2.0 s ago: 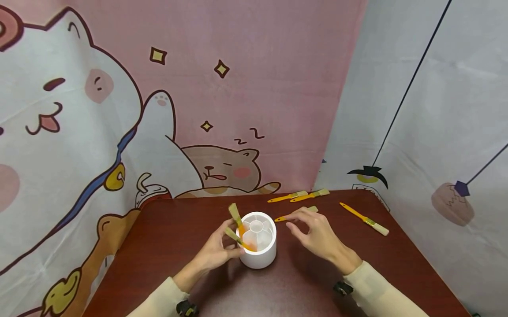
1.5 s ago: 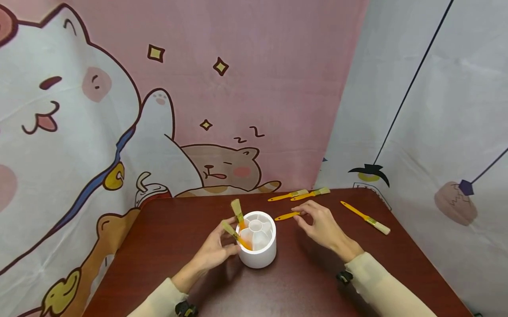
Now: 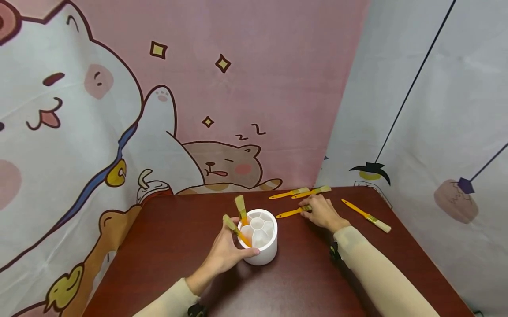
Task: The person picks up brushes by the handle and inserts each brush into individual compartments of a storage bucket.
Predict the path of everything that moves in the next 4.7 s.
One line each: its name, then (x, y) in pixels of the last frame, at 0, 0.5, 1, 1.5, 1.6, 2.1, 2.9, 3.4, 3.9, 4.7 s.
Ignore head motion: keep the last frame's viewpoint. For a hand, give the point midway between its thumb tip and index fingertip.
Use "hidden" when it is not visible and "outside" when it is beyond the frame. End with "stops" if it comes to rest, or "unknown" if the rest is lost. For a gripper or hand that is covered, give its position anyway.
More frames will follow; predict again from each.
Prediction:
right hand: (305, 209) (308, 210) (310, 214) (312, 218) (312, 218) (311, 217) (311, 211) (310, 209) stops

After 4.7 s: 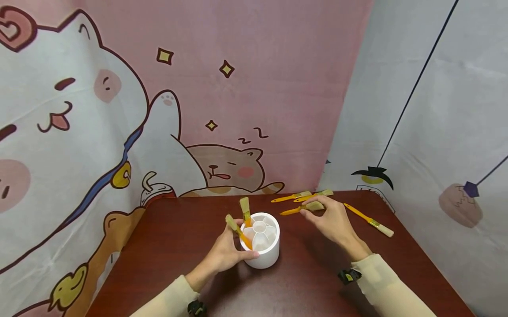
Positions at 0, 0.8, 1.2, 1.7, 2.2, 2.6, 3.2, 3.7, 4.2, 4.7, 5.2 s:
orange-handled paintbrush: (302, 209) (298, 208) (296, 210) (291, 212) (285, 216) (279, 221) (275, 225) (270, 229) (267, 234) (266, 241) (264, 243)
right hand: (308, 209) (306, 207) (301, 208) (296, 213) (290, 219) (284, 222) (280, 225) (274, 230) (270, 237) (271, 245) (267, 248)

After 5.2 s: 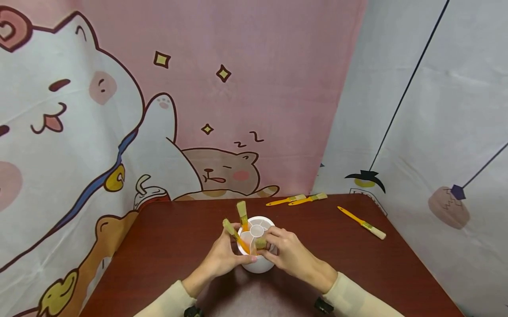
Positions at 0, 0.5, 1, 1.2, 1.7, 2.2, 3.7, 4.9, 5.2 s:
orange-handled paintbrush: (260, 246) (253, 249) (249, 250) (249, 250) (245, 248) (242, 245) (238, 239) (236, 235) (236, 235)
right hand: (263, 251) (261, 252) (271, 243) (283, 232) (315, 219) (339, 218) (370, 225) (364, 226) (360, 224)

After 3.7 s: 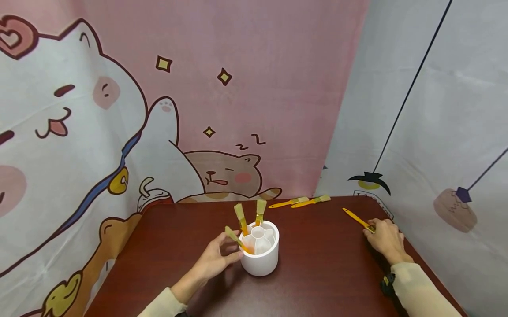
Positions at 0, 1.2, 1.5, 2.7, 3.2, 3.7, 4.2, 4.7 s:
orange-handled paintbrush: (367, 226) (360, 228) (356, 226) (330, 216) (317, 215) (306, 215) (298, 216) (293, 221)
left hand: (248, 245) (257, 244) (258, 243) unknown
right hand: (374, 228) (368, 229) (364, 227) (339, 221) (327, 220) (317, 218) (309, 219) (303, 222)

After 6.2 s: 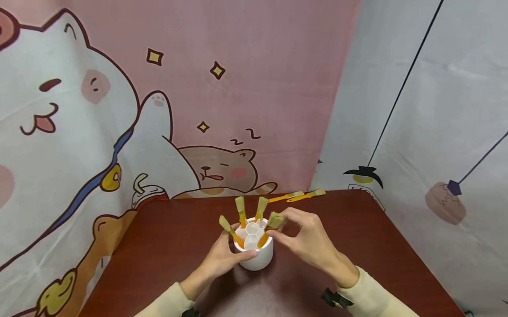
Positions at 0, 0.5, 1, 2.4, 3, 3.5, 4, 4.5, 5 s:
orange-handled paintbrush: (269, 230) (263, 231) (259, 233) (252, 242) (248, 245) (243, 244) stops
right hand: (275, 232) (269, 234) (266, 235) (259, 243) (256, 246) (280, 222) (296, 209) (297, 204) (300, 204)

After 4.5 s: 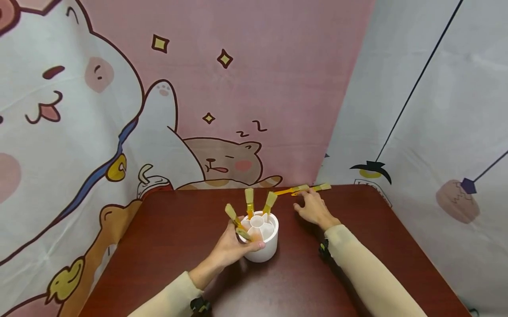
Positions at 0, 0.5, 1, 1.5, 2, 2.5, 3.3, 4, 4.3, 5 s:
orange-handled paintbrush: (237, 221) (237, 221) (237, 221) (237, 218) (238, 215) (242, 210) stops
orange-handled paintbrush: (248, 238) (248, 238) (248, 238) (246, 237) (243, 235) (240, 229) stops
orange-handled paintbrush: (313, 189) (311, 189) (314, 197) (318, 207) (320, 205) (327, 207) (328, 209) (310, 210) (304, 209) (296, 210)
right hand: (302, 199) (306, 198) (310, 202) (319, 205) (329, 204) (330, 203) (329, 202) (312, 204) (308, 204) (301, 205)

